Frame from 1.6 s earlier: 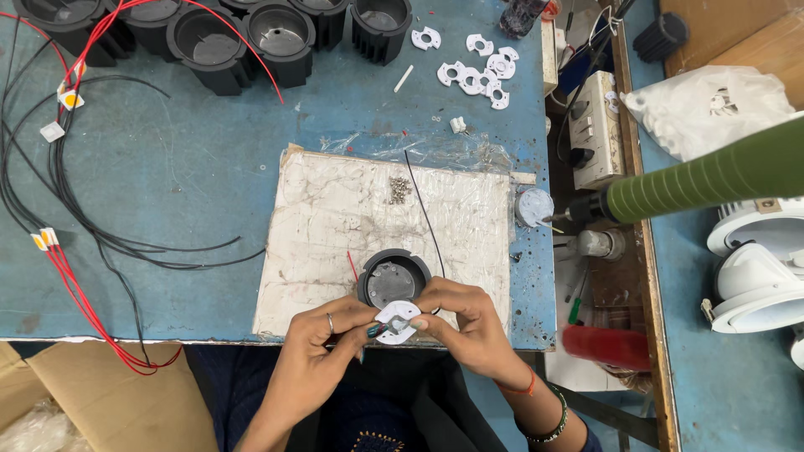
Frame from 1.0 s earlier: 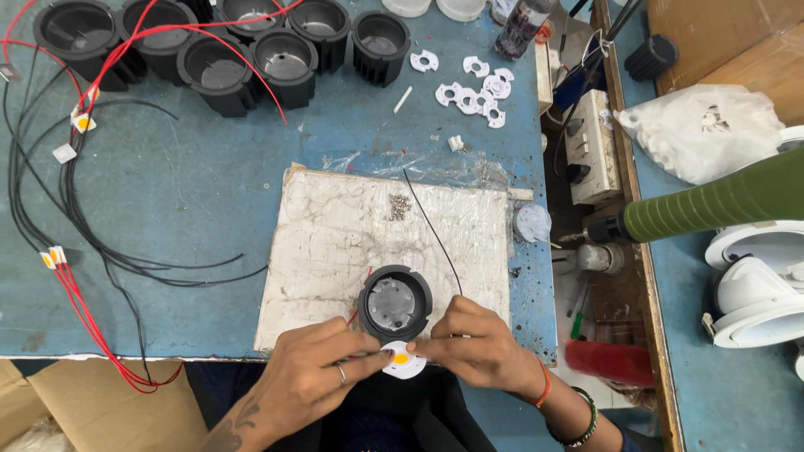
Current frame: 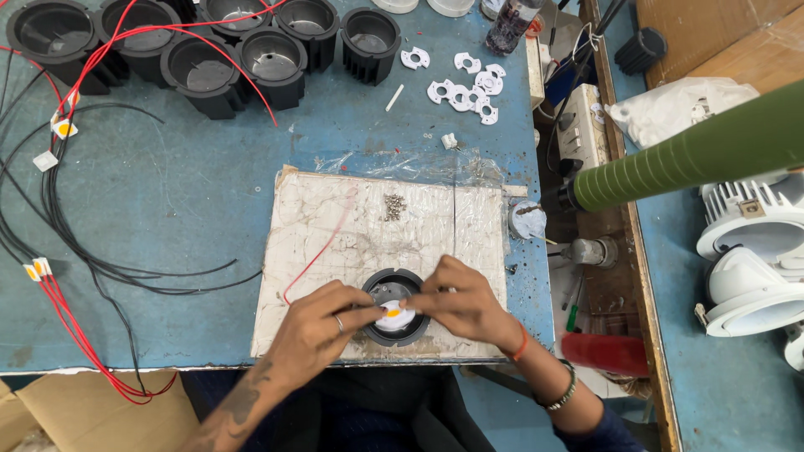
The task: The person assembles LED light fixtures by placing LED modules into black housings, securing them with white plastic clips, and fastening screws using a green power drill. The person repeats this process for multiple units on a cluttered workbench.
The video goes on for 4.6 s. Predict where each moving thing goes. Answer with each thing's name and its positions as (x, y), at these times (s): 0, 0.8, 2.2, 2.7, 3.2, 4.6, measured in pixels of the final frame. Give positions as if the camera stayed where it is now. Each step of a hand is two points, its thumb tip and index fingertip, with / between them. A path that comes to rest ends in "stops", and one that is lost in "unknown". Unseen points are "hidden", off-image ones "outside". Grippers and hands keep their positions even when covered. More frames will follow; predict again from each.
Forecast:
left hand: (360, 328)/(378, 311) (344, 334)/(332, 325) (372, 326)/(364, 324) (365, 346)/(375, 329) (366, 348)/(376, 324) (344, 348)/(374, 330)
right hand: (417, 312)/(405, 304) (431, 353)/(408, 313) (395, 383)/(405, 321) (401, 362)/(403, 319) (406, 362)/(404, 321) (414, 359)/(400, 320)

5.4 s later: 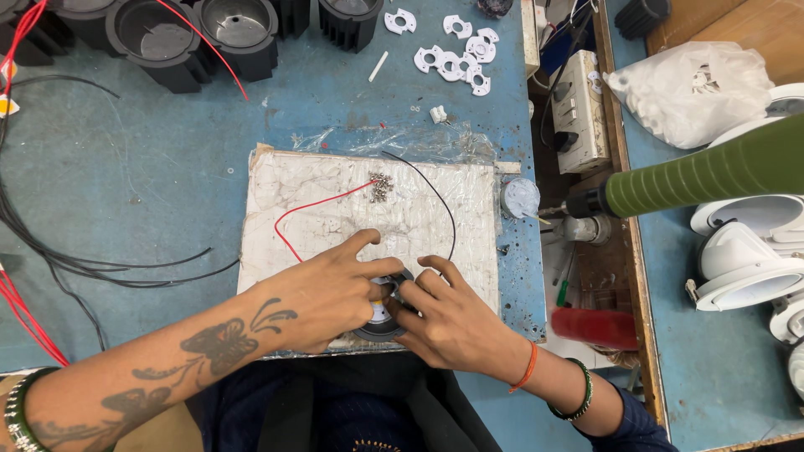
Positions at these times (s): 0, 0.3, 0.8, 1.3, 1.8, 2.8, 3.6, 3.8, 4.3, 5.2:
left hand: (333, 324)/(342, 317) (341, 320)/(344, 317) (331, 324)/(344, 320) (338, 331)/(357, 327) (342, 340)/(366, 329) (347, 331)/(367, 324) (346, 326)/(354, 319) (344, 327)/(360, 320) (346, 326)/(361, 318) (343, 324)/(374, 314)
right hand: (405, 346)/(401, 313) (401, 345)/(391, 302) (401, 344)/(392, 303) (404, 344)/(388, 306) (393, 363)/(391, 310) (379, 348)/(393, 298) (404, 326)/(388, 307) (400, 323)/(386, 309) (420, 309)/(398, 286) (401, 195)/(401, 191)

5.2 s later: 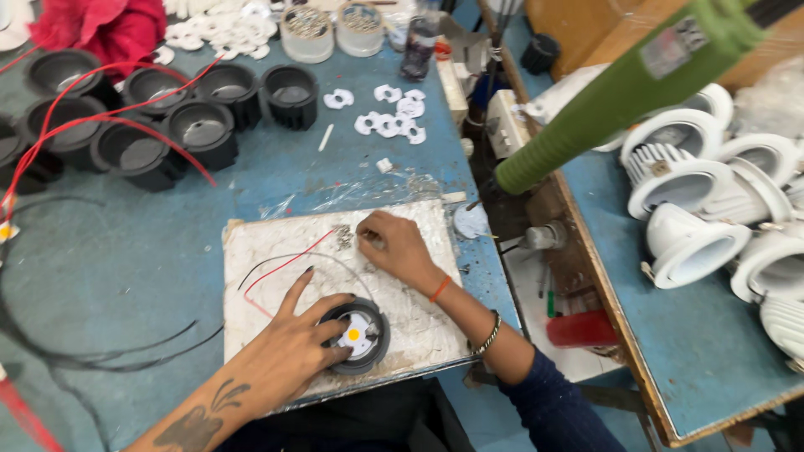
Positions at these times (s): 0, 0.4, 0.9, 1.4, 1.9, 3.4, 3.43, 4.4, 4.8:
green electric screwdriver: (616, 98) (616, 98) (616, 98) (616, 98) (616, 98) (551, 283) (542, 284) (447, 292) (419, 297)
small metal screw: (364, 234) (416, 268) (481, 241) (468, 220) (464, 214) (383, 349) (377, 351) hidden hidden
left hand: (322, 365)/(351, 351) (336, 356)/(359, 346) (337, 358)/(363, 349) (340, 362)/(352, 353) (336, 362)/(350, 354) (325, 367)/(323, 369) (326, 366)/(323, 368) (334, 361)/(329, 363) (334, 359)/(327, 362)
right hand: (362, 241)/(362, 237) (424, 272)/(418, 263) (484, 252)/(482, 242) (471, 228)/(473, 216) (463, 220)/(471, 200) (674, 286)/(516, 290) (661, 287)/(506, 294) (509, 320)/(412, 307) (479, 317)/(390, 307)

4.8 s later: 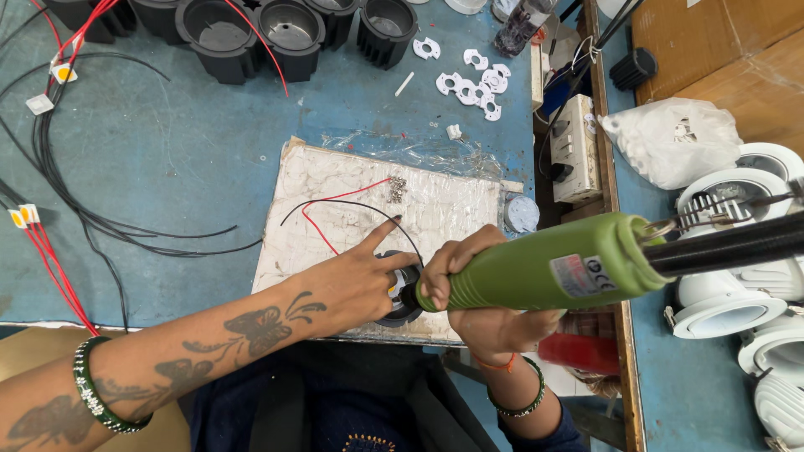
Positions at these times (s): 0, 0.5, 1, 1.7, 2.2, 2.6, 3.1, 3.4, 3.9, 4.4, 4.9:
green electric screwdriver: (534, 270) (521, 278) (535, 276) (642, 276) (648, 295) (656, 281) (665, 276) (652, 283) (620, 291) (580, 306) (568, 326)
small metal screw: hidden hidden hidden (432, 306) (436, 307) (446, 295) (460, 292) (446, 302) hidden hidden hidden
left hand: (368, 304)/(359, 305) (358, 303)/(355, 305) (355, 309)/(352, 311) (352, 316)/(353, 317) (374, 315)/(373, 307) (367, 318)/(362, 318) (362, 320)/(353, 321) (357, 325)/(349, 326) stops
right hand: (570, 307)/(463, 270) (556, 326)/(449, 277) (571, 323)/(457, 288) (696, 308)/(570, 296) (717, 332)/(586, 304) (715, 314)/(586, 286) (751, 315)/(626, 280) (708, 316)/(599, 292) (637, 330)/(514, 298) (598, 354)/(485, 303) (594, 368)/(480, 315)

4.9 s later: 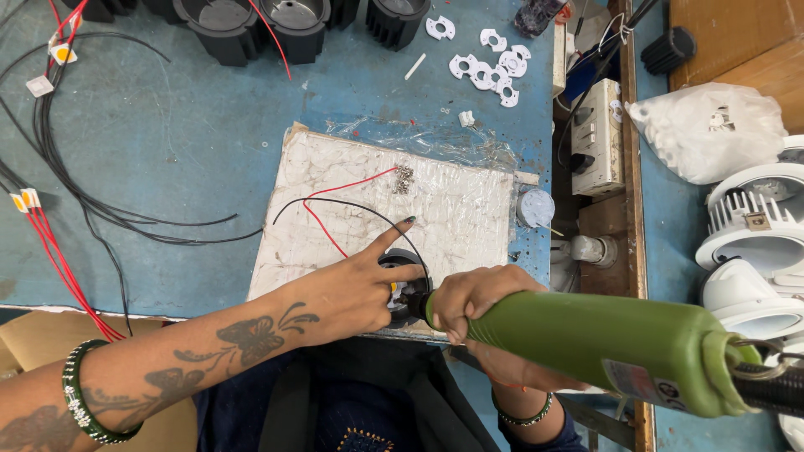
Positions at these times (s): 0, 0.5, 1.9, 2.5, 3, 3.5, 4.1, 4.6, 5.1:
green electric screwdriver: (578, 339) (573, 332) (537, 339) (741, 350) (722, 336) (731, 343) (717, 390) (644, 410) (645, 404)
small metal screw: hidden hidden hidden hidden hidden (400, 180) (354, 347) (374, 342) (380, 341)
left hand: (361, 317)/(346, 318) (360, 317)/(347, 318) (368, 313)/(357, 315) (319, 314)/(348, 289) (379, 195)/(393, 192) (391, 186)/(396, 186) (338, 345)/(352, 333) (364, 339)/(373, 333) (365, 339)/(374, 337)
right hand: (604, 381)/(483, 315) (598, 377)/(483, 312) (539, 357)/(447, 312) outside/(701, 330) (764, 385)/(623, 323) (766, 385)/(625, 323) outside/(639, 373) outside/(543, 375) outside/(552, 377)

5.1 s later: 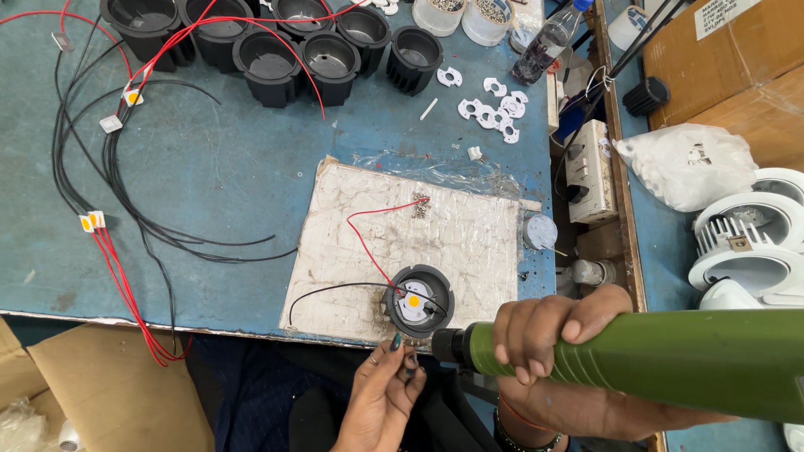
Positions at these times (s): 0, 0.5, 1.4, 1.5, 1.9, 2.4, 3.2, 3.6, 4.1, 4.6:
black round housing: (420, 301) (420, 301) (420, 301) (420, 301) (420, 301) (421, 305) (421, 309) (409, 317) (405, 323) (383, 333)
wired LED module with white clip: (413, 301) (413, 301) (413, 301) (413, 301) (413, 301) (415, 303) (416, 307) (406, 317) (401, 321) (380, 335)
green electric screwdriver: (653, 358) (654, 357) (650, 340) (627, 312) (580, 286) (560, 280) (547, 276) (757, 305) (790, 267) (790, 267)
small metal screw: (408, 349) (407, 351) (421, 324) (416, 305) hidden hidden hidden hidden hidden hidden
left hand: (394, 347)/(402, 345) (397, 345)/(409, 338) (371, 336)/(403, 350) (369, 335)/(397, 344) (384, 334)/(385, 324) (431, 344)/(382, 278) (437, 335)/(392, 277) (418, 352)/(387, 282) (417, 354)/(378, 295) (368, 373)/(373, 286)
right hand: (741, 410)/(575, 341) (738, 393)/(570, 337) (715, 353)/(567, 318) (678, 358)/(553, 289) (610, 329)/(512, 268) (589, 318)/(495, 262) (593, 313)/(495, 264) (708, 361)/(657, 306) (416, 294)/(401, 275) (636, 308)/(616, 280)

